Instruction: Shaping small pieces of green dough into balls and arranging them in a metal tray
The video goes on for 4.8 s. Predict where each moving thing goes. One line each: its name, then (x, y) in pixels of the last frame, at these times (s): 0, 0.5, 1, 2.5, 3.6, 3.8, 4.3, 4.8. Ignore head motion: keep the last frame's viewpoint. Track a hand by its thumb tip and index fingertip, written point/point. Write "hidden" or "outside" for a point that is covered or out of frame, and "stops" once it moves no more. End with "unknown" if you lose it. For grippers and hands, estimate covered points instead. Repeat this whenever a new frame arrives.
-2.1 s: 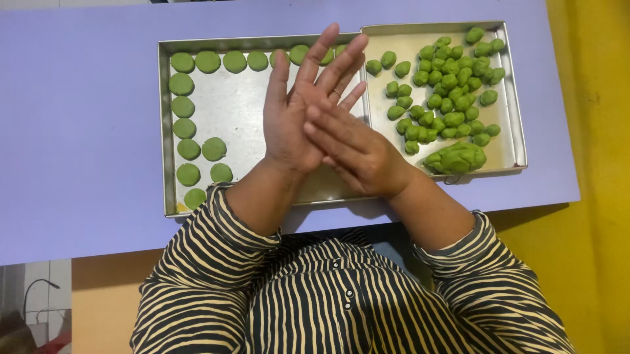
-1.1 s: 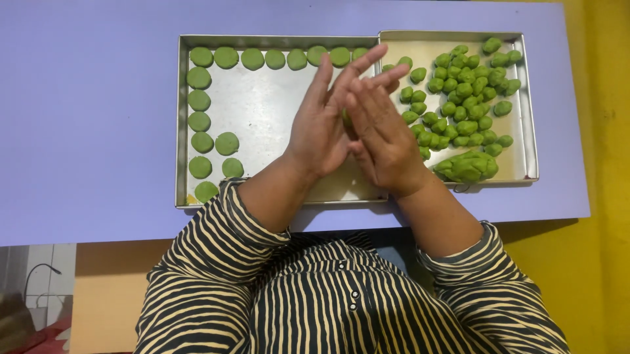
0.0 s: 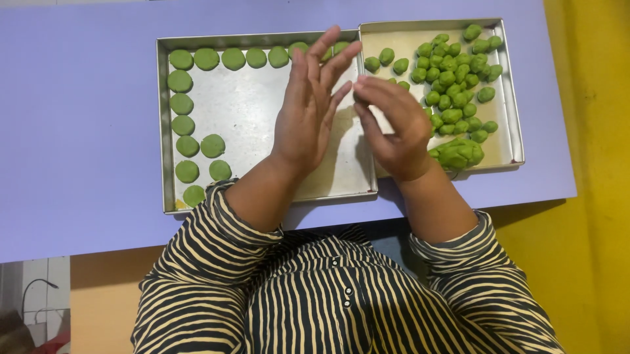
large green dough lump: (458, 153) (458, 153) (458, 153) (334, 148) (344, 162) (350, 170) (356, 176) (343, 185)
small green dough ball: (357, 105) (383, 98) (371, 100) stops
small green dough ball: hidden hidden hidden hidden (384, 132) (386, 131) (381, 124) (358, 116)
left hand: (293, 53)/(339, 30) (352, 198)/(354, 176) (320, 192)/(330, 202) (350, 128)/(355, 119) (365, 165)/(362, 145) (367, 177)/(366, 157) (376, 200)/(374, 171) (352, 130)/(350, 101)
right hand: (359, 104)/(356, 89) (393, 90)/(394, 69) (546, 117)/(541, 108) (348, 156)/(350, 130) (397, 122)/(393, 113) (399, 120)/(393, 110) (395, 115)/(392, 105) (358, 122)/(361, 100)

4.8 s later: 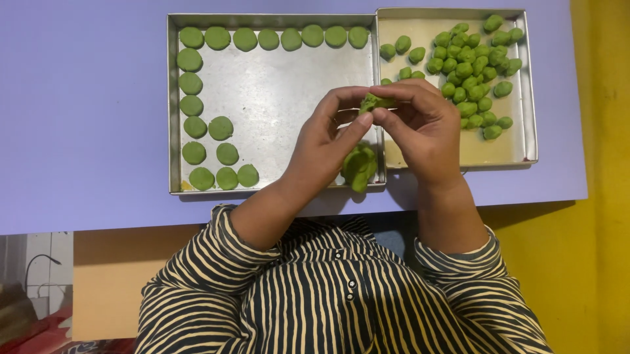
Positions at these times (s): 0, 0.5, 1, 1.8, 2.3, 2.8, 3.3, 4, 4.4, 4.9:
small green dough ball: (374, 102) (369, 113) (371, 109) (335, 117) hidden hidden hidden (322, 116) stops
small rough green dough scrap: hidden hidden (361, 112) (358, 67) (335, 56) (357, 67) (328, 50) (336, 52) (334, 54) (360, 70)
left hand: (368, 116)/(367, 86) (359, 113)/(358, 102) (356, 110)/(359, 100) (291, 59)/(361, 45) (252, 61)/(331, 30) (281, 62)/(356, 45) (247, 57)/(326, 25) (257, 54)/(336, 27) (258, 57)/(333, 30) (288, 59)/(362, 47)
right hand: (374, 108)/(378, 86) (353, 118)/(354, 98) (370, 112)/(368, 97) (341, 127)/(333, 93) (329, 170)/(308, 140) (324, 155)/(307, 115) (334, 150)/(322, 120) (338, 143)/(327, 113) (332, 166)/(316, 140) (325, 156)/(313, 115)

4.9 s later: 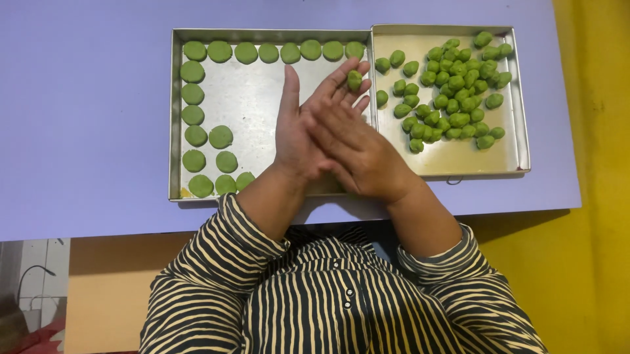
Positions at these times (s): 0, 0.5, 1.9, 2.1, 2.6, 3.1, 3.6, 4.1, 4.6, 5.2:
large green dough lump: (346, 180) (346, 180) (346, 180) (346, 180) (346, 180) (346, 180) (346, 180) (350, 177) (360, 123) (348, 118)
small green dough ball: (321, 126) (323, 126) (317, 126) (316, 128) (314, 134) (320, 133) (371, 112) (419, 91) stops
small rough green dough scrap: (354, 81) (337, 69) (331, 67) (349, 79) (335, 70) (341, 71) (334, 82) (329, 84) (338, 94) hidden
left hand: (286, 70)/(356, 59) (264, 68)/(337, 48) (264, 70)/(330, 46) (285, 72)/(350, 58) (270, 72)/(335, 50) (268, 72)/(339, 52) (304, 77)/(333, 63) (326, 85)/(322, 65) (335, 89)/(340, 74) (357, 98)/(353, 80)
right hand: (321, 162)/(309, 123) (336, 151)/(331, 123) (335, 152)/(325, 123) (317, 160)/(307, 122) (329, 162)/(320, 131) (360, 133)/(355, 93) (380, 97)/(388, 82) (351, 208)/(335, 167) (379, 133)/(375, 95) (348, 135)/(363, 107)

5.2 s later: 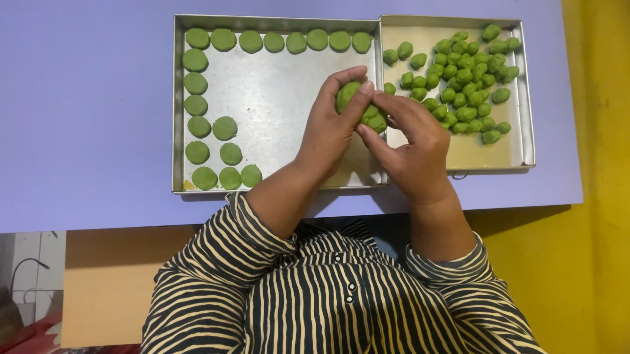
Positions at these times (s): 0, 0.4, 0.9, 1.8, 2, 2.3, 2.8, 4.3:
large green dough lump: (361, 106) (355, 107) (362, 128) (353, 141) stops
medium green dough chunk: hidden (388, 112) (412, 92) (369, 90) (352, 85) (350, 83) (349, 88) (369, 163)
left hand: (368, 86)/(362, 69) (365, 86)/(365, 71) (375, 138)/(378, 120) (353, 78)/(373, 71) (355, 81)/(371, 74) (350, 77)/(365, 70) (365, 89)/(363, 70) (381, 168)/(382, 152)
right hand: (357, 125)/(374, 96) (380, 119)/(387, 96) (421, 103)/(418, 71) (367, 103)/(370, 74) (365, 100)/(362, 86) (360, 102)/(362, 65) (370, 98)/(369, 86) (422, 165)/(413, 161)

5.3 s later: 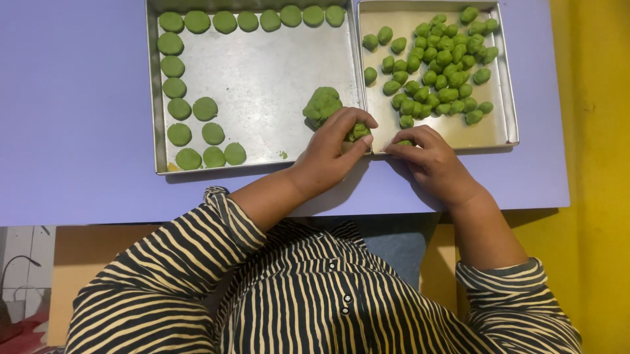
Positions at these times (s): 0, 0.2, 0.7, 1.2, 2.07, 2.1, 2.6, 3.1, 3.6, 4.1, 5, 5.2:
medium green dough chunk: (358, 132) (355, 128) (361, 146) (361, 159) (333, 46) (334, 44) (333, 28) (341, 39) (341, 40) (342, 42) (328, 23) (347, 43)
small green dough ball: (405, 145) (405, 145) (405, 148) (405, 148) (355, 61) (357, 61) (349, 69) (342, 76) (336, 82) (344, 80) (326, 83) hidden
left hand: (369, 136)/(375, 124) (365, 135)/(370, 121) (373, 155)/(379, 146) (374, 171)/(377, 162) (300, 23)/(338, 17) (300, 22)/(338, 17) (266, 18)/outside (268, 21)/(338, 0) (274, 22)/(341, 3) (280, 24)/(340, 4) (250, 18)/outside (276, 25)/(343, 4)
right hand: (398, 149)/(387, 150) (398, 150)/(386, 152) (401, 152)/(387, 156) (397, 154)/(386, 157) (361, 66)/(352, 50) (363, 69)/(350, 53) (320, 113)/(314, 74) (312, 153)/(293, 118) (346, 87)/(335, 70) (349, 85)/(342, 69) (336, 110)/(326, 66) (308, 145)/(294, 106)

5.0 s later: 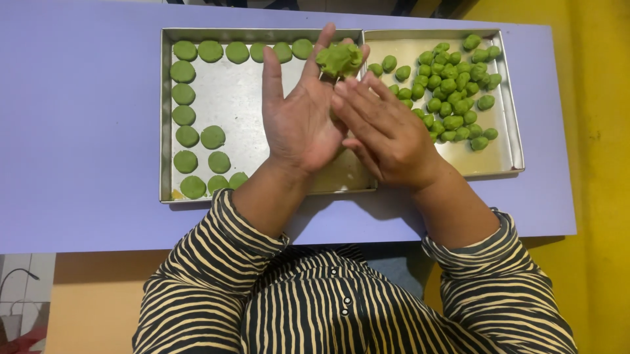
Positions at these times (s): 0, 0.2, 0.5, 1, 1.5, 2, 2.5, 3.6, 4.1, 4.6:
medium green dough chunk: (339, 59) (357, 78) (350, 72) (350, 67) (343, 67) (359, 79) (340, 63) (342, 68) (348, 84) (356, 86)
left hand: (264, 55)/(333, 27) (288, 61)/(353, 42) (282, 60)/(344, 36) (277, 57)/(346, 36) (273, 57)/(339, 33) (291, 60)/(355, 44) (271, 53)/(337, 30) (279, 58)/(337, 34) (341, 78)/(342, 58) (358, 82)/(363, 62)
right hand: (346, 142)/(337, 101) (318, 174)/(305, 138) (321, 187)/(302, 154) (336, 147)/(327, 107) (325, 184)/(313, 147) (322, 168)/(309, 128) (343, 148)/(339, 107) (346, 138)/(341, 103) (427, 54)/(421, 42) (359, 107)/(364, 71)

